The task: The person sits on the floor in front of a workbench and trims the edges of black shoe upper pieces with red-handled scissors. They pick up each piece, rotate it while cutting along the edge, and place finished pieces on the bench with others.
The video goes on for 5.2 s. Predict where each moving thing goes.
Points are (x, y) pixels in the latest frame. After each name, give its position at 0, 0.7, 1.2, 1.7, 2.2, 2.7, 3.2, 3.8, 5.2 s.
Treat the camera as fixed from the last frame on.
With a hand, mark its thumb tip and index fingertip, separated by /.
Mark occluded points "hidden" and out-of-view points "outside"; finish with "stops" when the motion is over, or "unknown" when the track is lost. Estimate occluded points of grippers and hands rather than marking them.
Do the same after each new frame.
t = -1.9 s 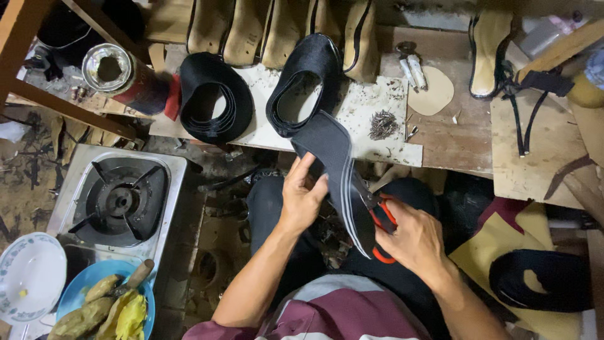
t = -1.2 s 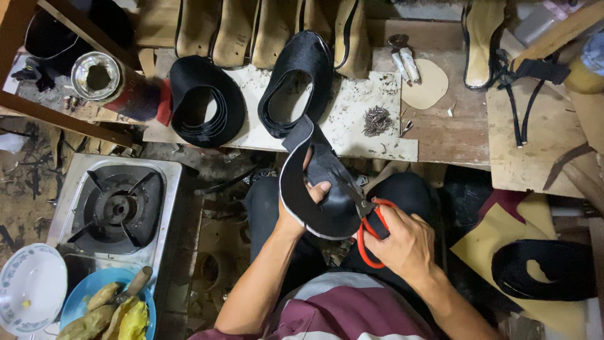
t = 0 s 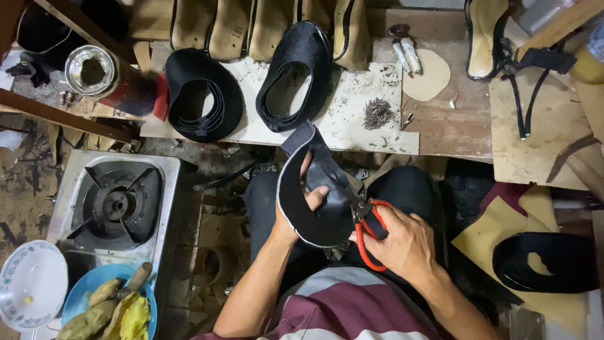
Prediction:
red-handled scissors: (361, 212) (364, 213) (381, 190) (382, 206) (384, 225) (379, 223) (375, 218) (376, 213) (393, 214)
black shoe upper: (313, 189) (321, 189) (348, 218) (316, 220) (311, 221) (309, 225) (305, 229) (314, 228) (350, 182)
left hand: (326, 191)/(310, 155) (326, 198)/(312, 158) (336, 195)/(340, 183) (323, 198)/(311, 167) (320, 198)/(305, 161) (323, 203)/(310, 167) (327, 207)/(315, 171) (333, 202)/(326, 179) (326, 191)/(326, 175)
right hand: (357, 236)/(373, 205) (358, 226)/(367, 211) (361, 215)/(368, 208) (369, 225)/(382, 212) (378, 248)/(395, 224) (375, 246)/(391, 220) (367, 243)/(383, 216) (376, 229)/(384, 213) (369, 237)/(385, 209)

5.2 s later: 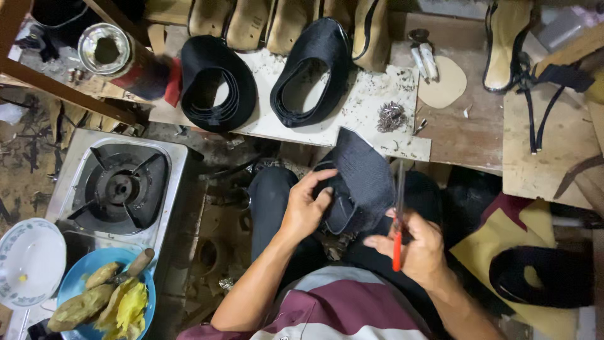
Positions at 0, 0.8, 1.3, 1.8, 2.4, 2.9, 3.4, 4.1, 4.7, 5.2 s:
red-handled scissors: (398, 219) (446, 163) (453, 181) (398, 221) (395, 221) (393, 221) (393, 223) (390, 231) stops
black shoe upper: (357, 184) (381, 202) (307, 124) (330, 166) (319, 225) (319, 228) (317, 223) (319, 232) (317, 230) (318, 235)
left hand: (332, 191)/(334, 175) (343, 213)/(349, 220) (274, 210)/(273, 203) (290, 220)/(298, 199) (307, 213)/(325, 183) (309, 212)/(332, 177) (305, 208)/(328, 169) (307, 218)/(332, 175) (313, 215)/(333, 174) (309, 221)/(336, 175)
right hand: (372, 240)/(390, 213) (414, 173)/(426, 165) (425, 197)/(423, 185) (388, 244)/(405, 209) (395, 248)/(409, 203) (392, 245)/(407, 207) (392, 249)/(407, 209) (389, 262)/(397, 223) (393, 252)/(408, 212) (391, 253)/(409, 217)

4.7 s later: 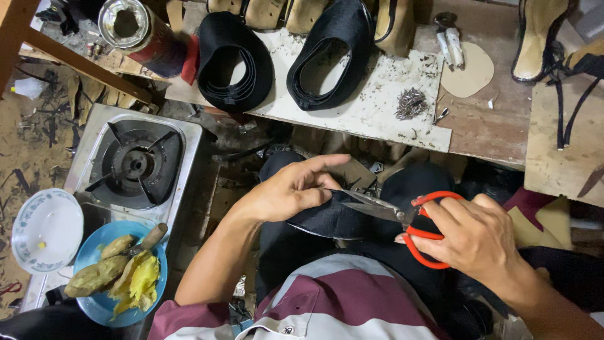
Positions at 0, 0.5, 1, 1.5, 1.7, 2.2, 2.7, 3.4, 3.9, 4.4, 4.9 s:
red-handled scissors: (406, 218) (402, 219) (403, 221) (402, 222) (424, 207) (409, 215) (391, 227) (389, 223) (402, 218) stops
black shoe upper: (328, 213) (329, 219) (330, 223) (330, 226) (328, 218) (199, 39) (233, 58) stops
black shoe upper: (331, 53) (331, 53) (331, 53) (331, 53) (331, 53) (331, 53) (331, 53) (331, 58) (302, 116) (339, 149) (347, 159)
left hand: (324, 200)/(346, 159) (320, 206)/(349, 161) (320, 209)/(352, 164) (319, 210)/(350, 168) (323, 205)/(346, 169) (231, 123)/(238, 106) (244, 108)/(242, 72) (305, 127)/(307, 116) (291, 167)/(282, 156) (336, 180)/(333, 167) (336, 176)/(335, 165)
right hand: (404, 241)/(422, 202) (401, 242)/(422, 206) (402, 244)/(422, 208) (402, 246)/(421, 210) (410, 234)/(438, 210) (401, 234)/(417, 220) (389, 242)/(396, 232) (382, 238)/(391, 228) (387, 236)/(393, 214) (382, 244)/(407, 221) (388, 240)/(414, 220)

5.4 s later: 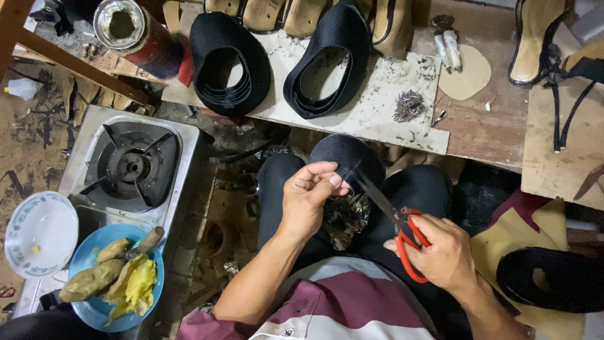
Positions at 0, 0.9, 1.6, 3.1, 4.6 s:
red-handled scissors: (398, 222) (420, 200) (436, 180) (486, 177) (474, 176)
black shoe upper: (346, 162) (352, 186) (344, 213) (402, 216) (478, 82)
black shoe upper: (328, 59) (328, 59) (328, 59) (328, 59) (335, 89)
left hand: (335, 177)/(336, 166) (323, 176)/(326, 166) (306, 189)/(309, 177) (316, 164)/(311, 133) (310, 146)/(311, 126)
right hand: (391, 244)/(406, 225) (401, 213)/(403, 197) (402, 206)/(411, 183) (449, 211)/(458, 182) (438, 189)/(449, 177)

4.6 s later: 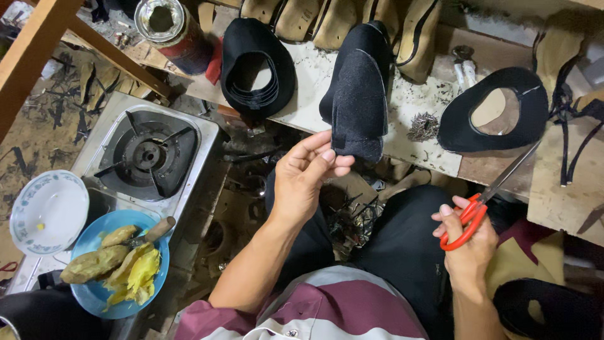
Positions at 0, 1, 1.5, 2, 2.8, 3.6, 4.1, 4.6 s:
red-handled scissors: (481, 200) (437, 187) (425, 189) (398, 201) (481, 156) outside (556, 202) (389, 210)
black shoe upper: (493, 111) (493, 111) (493, 111) (493, 111) (496, 113) (546, 100) (506, 151) (506, 151)
black shoe upper: (360, 102) (314, 204) (327, 234) (347, 224) (331, 181) (323, 180) (319, 211) (348, 235)
left hand: (328, 154)/(330, 134) (364, 218)/(363, 222) (358, 206)/(361, 193) (362, 215)/(364, 191) (334, 206)/(337, 186) (325, 210)/(329, 185) (318, 194)/(316, 175) (342, 200)/(344, 182)
right hand: (445, 210)/(455, 199) (400, 218)/(416, 188) (390, 212)/(408, 188) (382, 218)/(394, 205) (488, 168)/(500, 147) (566, 140)/outside (515, 191)/(538, 185) (368, 230)/(379, 219)

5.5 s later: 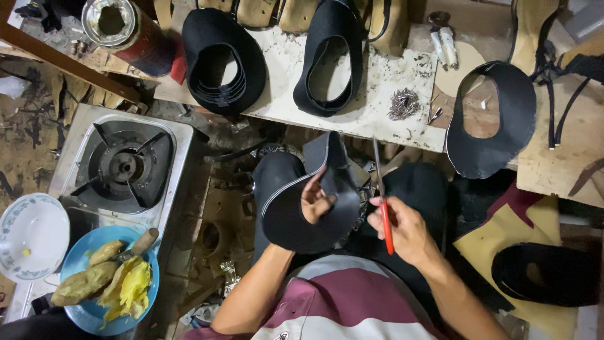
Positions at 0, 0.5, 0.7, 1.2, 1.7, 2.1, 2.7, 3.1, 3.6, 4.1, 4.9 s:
red-handled scissors: (383, 200) (376, 219) (377, 218) (380, 215) (370, 217) (367, 215) (369, 214) (382, 202) (378, 201) (381, 228) (374, 221)
black shoe upper: (316, 198) (319, 178) (324, 172) (325, 174) (334, 180) (331, 188) (340, 193) (340, 202) (336, 229) (324, 209) (318, 220)
left hand: (339, 193)/(329, 154) (323, 188)/(308, 153) (322, 189)/(306, 154) (326, 185)/(311, 148) (329, 193)/(314, 157) (330, 199)/(319, 161) (335, 201)/(323, 162) (337, 201)/(339, 190) (330, 209)/(333, 179) (322, 198)/(312, 163) (328, 205)/(326, 174)
right hand: (371, 218)/(372, 204) (367, 244)/(384, 221) (370, 241)/(386, 215) (372, 237)/(395, 210) (362, 236)/(383, 208) (359, 233)/(375, 208) (365, 226)/(372, 216) (364, 223)/(369, 223) (366, 221)/(376, 215) (370, 252)/(389, 223) (365, 247)/(383, 223)

